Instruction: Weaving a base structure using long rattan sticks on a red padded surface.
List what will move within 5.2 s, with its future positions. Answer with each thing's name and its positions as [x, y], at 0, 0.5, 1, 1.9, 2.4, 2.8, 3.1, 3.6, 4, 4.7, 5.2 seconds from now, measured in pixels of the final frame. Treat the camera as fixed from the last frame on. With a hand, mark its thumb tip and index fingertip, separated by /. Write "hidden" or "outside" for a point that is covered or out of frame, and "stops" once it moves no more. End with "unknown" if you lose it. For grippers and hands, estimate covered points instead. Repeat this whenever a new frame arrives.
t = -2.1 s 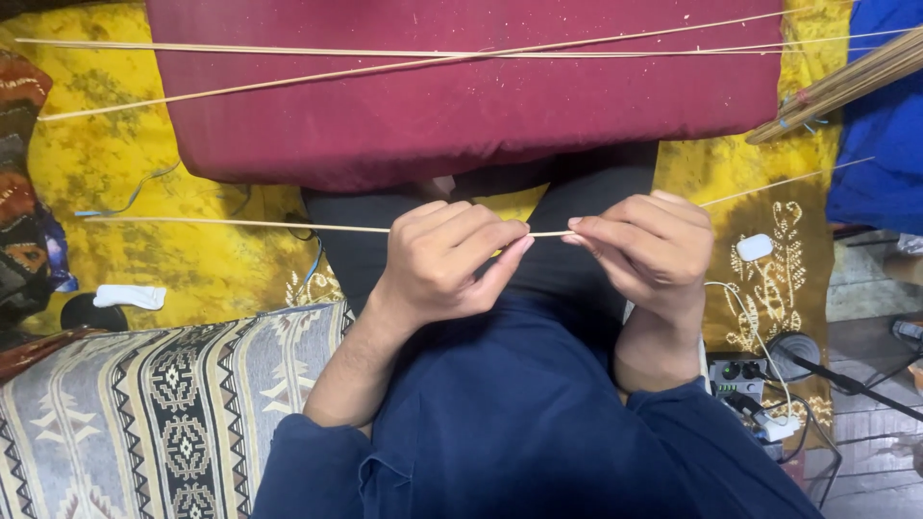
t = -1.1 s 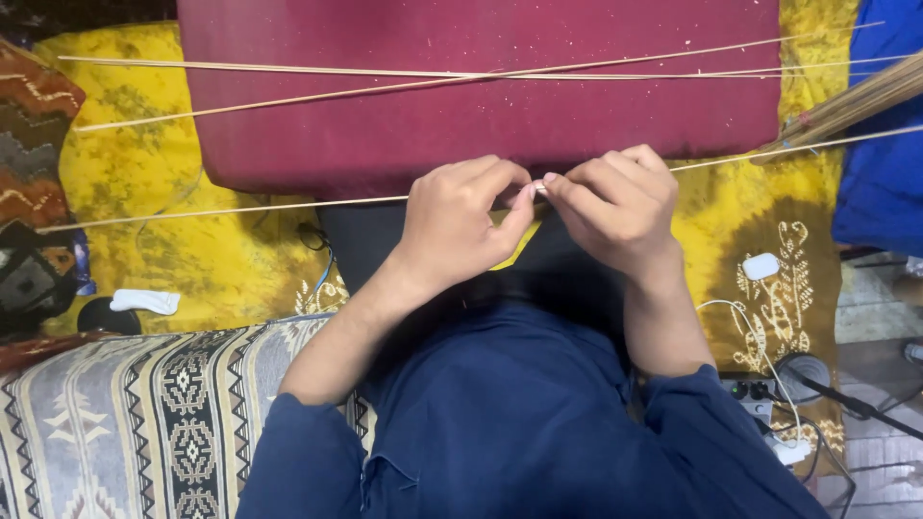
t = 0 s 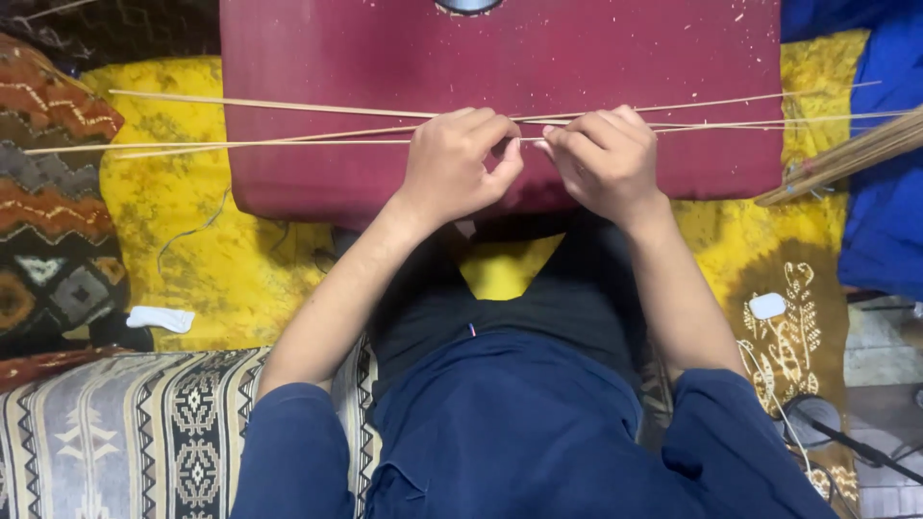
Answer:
long thin rattan stick: [490, 140] outside outside outside outside outside outside outside outside outside outside
left hand: [515, 140]/[511, 143] outside outside outside outside outside outside outside outside outside outside
right hand: [548, 125]/[550, 140] outside outside outside outside outside outside outside outside outside outside

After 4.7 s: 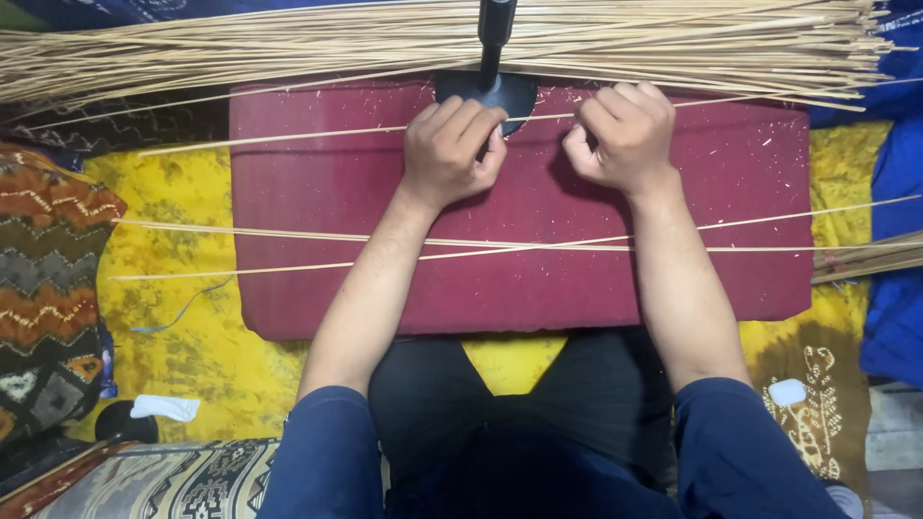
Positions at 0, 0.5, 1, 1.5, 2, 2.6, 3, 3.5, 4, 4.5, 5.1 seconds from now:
long thin rattan stick: [526, 118] [528, 130] [522, 102] [490, 129] [537, 99] [542, 135] [584, 101] [554, 130] [592, 106] [594, 125] [564, 111]
left hand: [490, 122]/[500, 114] [504, 131]/[513, 122] [466, 106]/[476, 103] [505, 125]/[507, 124] [461, 108]/[468, 102] [510, 141]/[522, 125] [465, 108]/[477, 100] [504, 134]/[514, 123] [446, 115]/[452, 112] [501, 134]/[507, 127] [346, 84]/[348, 76]
right hand: [583, 122]/[594, 129] [551, 137]/[562, 137] [604, 108]/[607, 109] [556, 131]/[564, 135] [632, 104]/[642, 107] [561, 136]/[572, 143] [625, 109]/[633, 114] [555, 130]/[569, 139] [602, 112]/[613, 121] [548, 132]/[565, 140] [586, 116]/[591, 118]

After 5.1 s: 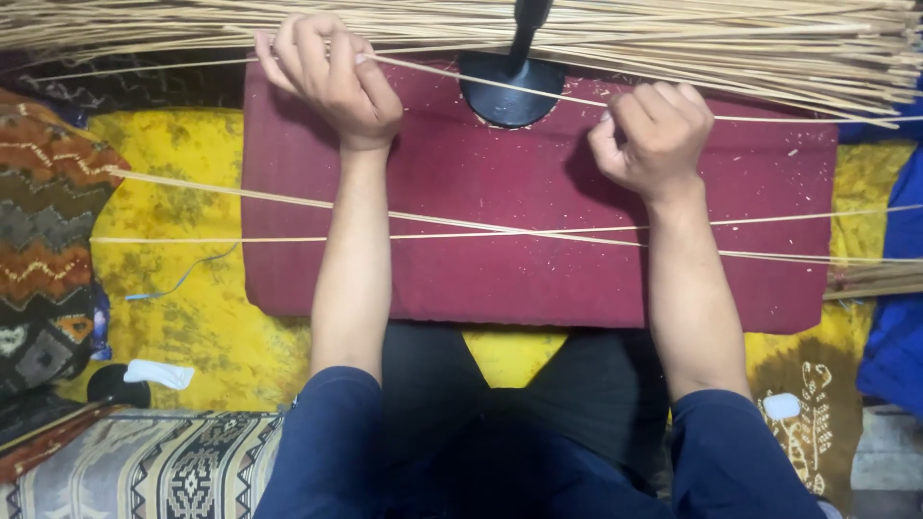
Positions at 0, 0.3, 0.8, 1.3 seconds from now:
long thin rattan stick: [591, 102] [566, 91] [517, 89] [469, 70]
left hand: [369, 59]/[372, 51] [313, 42]/[318, 28] [372, 39]/[291, 35] [316, 38]/[281, 10]
right hand: [611, 110]/[616, 112] [634, 106]/[637, 115] [590, 113]/[588, 100] [611, 103]/[605, 94]

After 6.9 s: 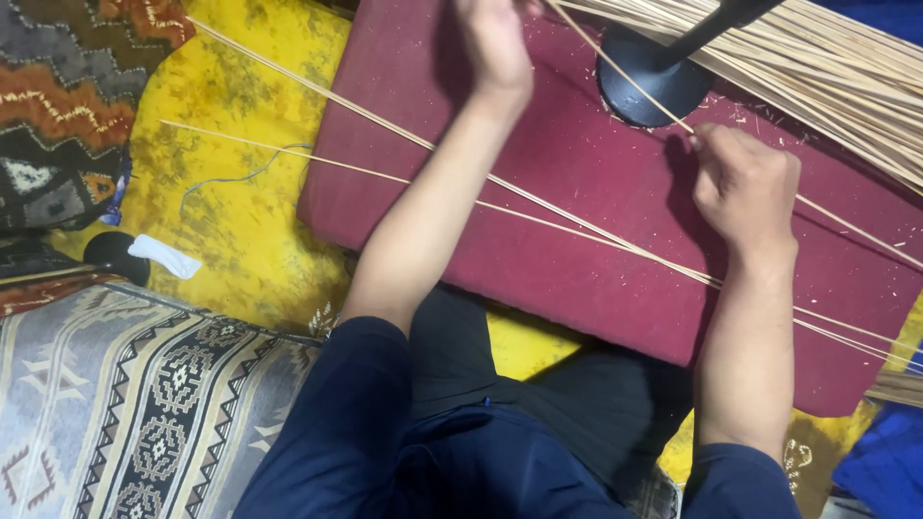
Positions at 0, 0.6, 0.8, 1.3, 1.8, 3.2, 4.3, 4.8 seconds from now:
long thin rattan stick: [635, 85] [635, 78] [641, 68] [636, 80] [625, 73] [631, 67] [613, 62] [605, 66]
left hand: outside outside outside [561, 8]/[601, 22] outside [539, 6]/[580, 7] [624, 77]/[642, 86] [612, 81]/[630, 92]
right hand: [722, 153]/[698, 133] [727, 150]/[702, 132] [727, 142]/[712, 130] [714, 151]/[695, 129] [720, 137]/[702, 131] [719, 130]/[713, 129] [702, 135]/[698, 138] [698, 137]/[692, 139]

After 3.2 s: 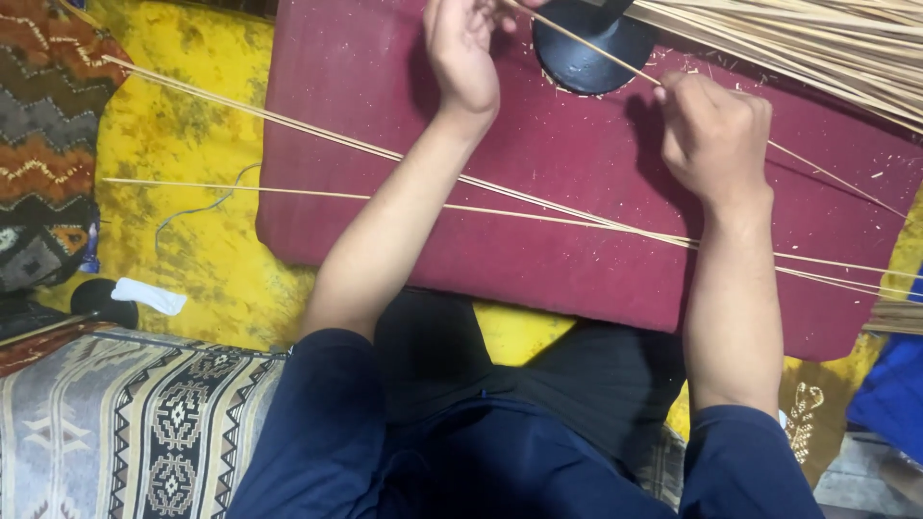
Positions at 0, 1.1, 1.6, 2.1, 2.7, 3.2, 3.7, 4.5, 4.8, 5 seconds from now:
long thin rattan stick: [570, 35] [551, 32] [543, 37] [532, 19] [521, 20] [519, 28] [530, 38] [443, 1] outside outside
left hand: outside [561, 47]/[581, 54] [549, 54]/[570, 62] [465, 4]/outside [523, 24]/[544, 38] [590, 79]/[606, 92] [580, 62]/[598, 76] [509, 23]/[523, 23] [496, 18]/[504, 13] [541, 31]/[549, 28]
right hand: [674, 85]/[668, 85] [657, 92]/[654, 96] [654, 95]/[649, 98] [689, 79]/[683, 75] [668, 82]/[675, 81] [649, 92]/[657, 95] [675, 111]/[671, 102] [760, 93]/[753, 89] [752, 93]/[745, 80] [696, 109]/[689, 84]

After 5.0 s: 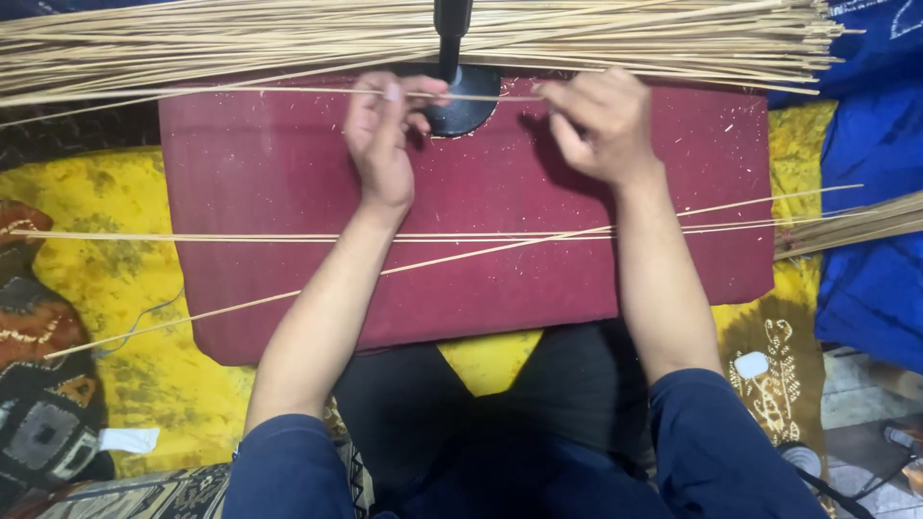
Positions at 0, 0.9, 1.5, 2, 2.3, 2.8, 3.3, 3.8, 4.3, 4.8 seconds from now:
long thin rattan stick: [281, 89] [274, 114] [259, 123] [245, 137] [244, 160] [246, 133] [306, 110] [304, 85] stops
left hand: [390, 89]/[398, 83] [423, 103]/[433, 96] [447, 119]/[456, 109] [501, 140]/[506, 127] [493, 137]/[495, 126] [473, 122]/[479, 116] [447, 110]/[452, 99] [387, 87]/[390, 81] [384, 90]/[388, 86] [377, 88]/[385, 84]
right hand: [557, 110]/[541, 93] [580, 114]/[575, 111] [545, 126]/[540, 126] [531, 133]/[524, 130] [541, 123]/[539, 124] [558, 112]/[554, 111] [566, 105]/[554, 96] [588, 92]/[577, 91] [562, 107]/[546, 94] [563, 102]/[544, 91]

